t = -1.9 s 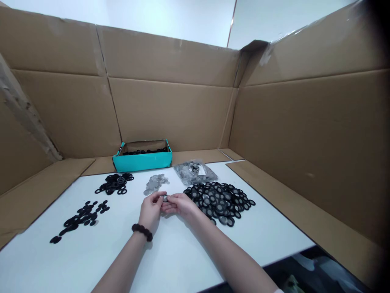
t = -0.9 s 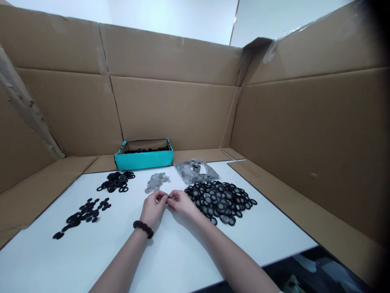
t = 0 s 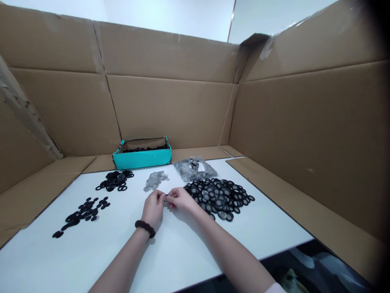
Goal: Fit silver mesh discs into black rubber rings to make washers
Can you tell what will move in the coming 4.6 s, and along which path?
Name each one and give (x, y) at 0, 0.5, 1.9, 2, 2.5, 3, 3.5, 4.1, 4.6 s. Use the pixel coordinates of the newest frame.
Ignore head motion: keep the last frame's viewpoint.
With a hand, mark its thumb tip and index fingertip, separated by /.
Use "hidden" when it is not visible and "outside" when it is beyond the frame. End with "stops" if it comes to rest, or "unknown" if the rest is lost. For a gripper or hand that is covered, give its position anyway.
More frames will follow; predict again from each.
left hand: (164, 194)/(165, 199) (164, 193)/(166, 190) (163, 192)/(167, 192) (164, 192)/(168, 191) (166, 196)/(168, 194) (165, 195)/(165, 196) (164, 192)/(165, 193) (166, 195)/(168, 192) (167, 195)/(166, 199)

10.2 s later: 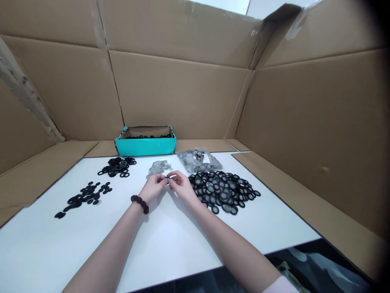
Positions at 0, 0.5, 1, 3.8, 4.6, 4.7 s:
left hand: (169, 179)/(168, 183) (168, 177)/(168, 181) (169, 180)/(169, 182) (153, 173)/(156, 170) (141, 157)/(141, 158) (138, 153)/(139, 164)
right hand: (169, 180)/(168, 177) (170, 178)/(168, 176) (170, 180)/(167, 177) (121, 148)/(120, 143) (168, 171)/(165, 165) (168, 170)/(165, 164)

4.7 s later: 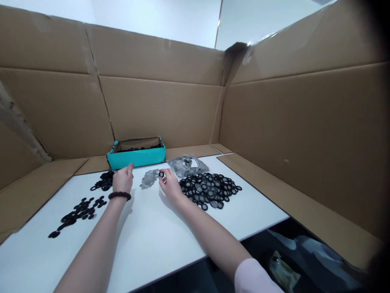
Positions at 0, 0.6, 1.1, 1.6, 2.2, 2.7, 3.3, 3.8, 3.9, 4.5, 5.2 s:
black rubber ring: (161, 174) (155, 179) (151, 183) (156, 180) (156, 179) (163, 174) (162, 173) (164, 173) (163, 173) (154, 186) (150, 182)
left hand: (132, 165)/(133, 175) (134, 169)/(135, 179) (141, 173)/(137, 179) (141, 174)/(140, 182) (145, 169)/(145, 178) (149, 179)/(147, 178) (148, 175)/(146, 176) (153, 178)/(149, 179) (153, 182)/(149, 184) (152, 186)/(151, 190) (147, 179)/(146, 182)
right hand: (160, 177)/(158, 172) (151, 182)/(155, 175) (152, 185)/(152, 183) (156, 182)/(156, 180) (157, 180)/(157, 179) (165, 174)/(163, 173) (164, 174)/(162, 174) (166, 173)/(164, 173) (165, 173)/(163, 174) (154, 185)/(154, 185) (152, 181)/(150, 185)

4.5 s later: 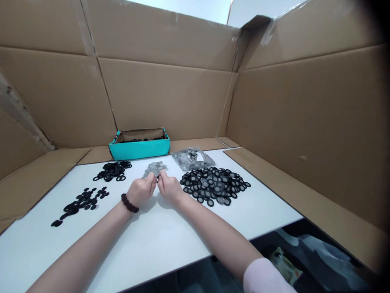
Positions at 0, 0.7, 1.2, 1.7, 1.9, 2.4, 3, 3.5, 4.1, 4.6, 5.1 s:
silver mesh disc: hidden (151, 175) (153, 173) (157, 172) (157, 173) (157, 176) (160, 178) (159, 179) stops
left hand: (155, 180)/(154, 183) (150, 172)/(149, 175) (153, 174)/(152, 175) (153, 174)/(152, 175) (148, 173)/(149, 173) (155, 176)/(158, 174) (157, 176)/(154, 181) (159, 178)/(157, 178) (158, 180)/(161, 178) (158, 181)/(157, 183) (156, 178)/(158, 177)

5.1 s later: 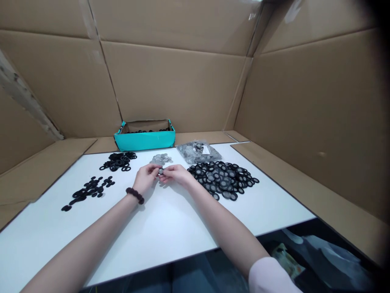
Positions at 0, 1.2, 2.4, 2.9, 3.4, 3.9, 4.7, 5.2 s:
right hand: (162, 172)/(161, 173) (163, 172)/(164, 172) (162, 174)/(164, 172) (163, 172)/(163, 172) (164, 171)/(162, 165) (164, 169)/(161, 165) (161, 172)/(157, 168) (164, 169)/(160, 165)

